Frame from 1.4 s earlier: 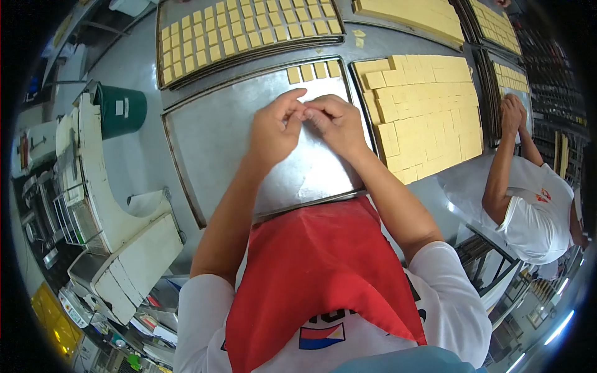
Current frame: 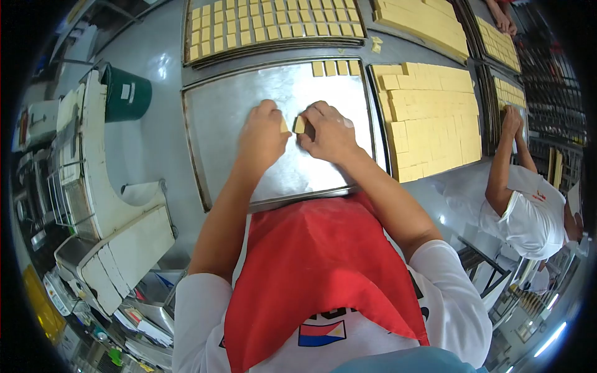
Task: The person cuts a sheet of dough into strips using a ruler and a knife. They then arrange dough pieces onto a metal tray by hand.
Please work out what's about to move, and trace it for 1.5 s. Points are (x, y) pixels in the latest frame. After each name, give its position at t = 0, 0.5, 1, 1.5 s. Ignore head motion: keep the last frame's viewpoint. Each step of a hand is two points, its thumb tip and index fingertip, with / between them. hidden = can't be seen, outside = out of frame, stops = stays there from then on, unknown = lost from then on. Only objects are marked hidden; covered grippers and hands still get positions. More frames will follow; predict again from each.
small yellow dough piece: (284, 124) (284, 109) (289, 104) (286, 91)
small yellow dough piece: hidden (288, 108) (294, 103) (305, 82)
left hand: (287, 135)/(282, 117) (289, 124)/(283, 94) (286, 109)/(288, 90) (286, 96)/(286, 78)
right hand: (304, 136)/(303, 117) (294, 114)/(294, 111) (298, 109)/(298, 101) (307, 97)/(310, 90)

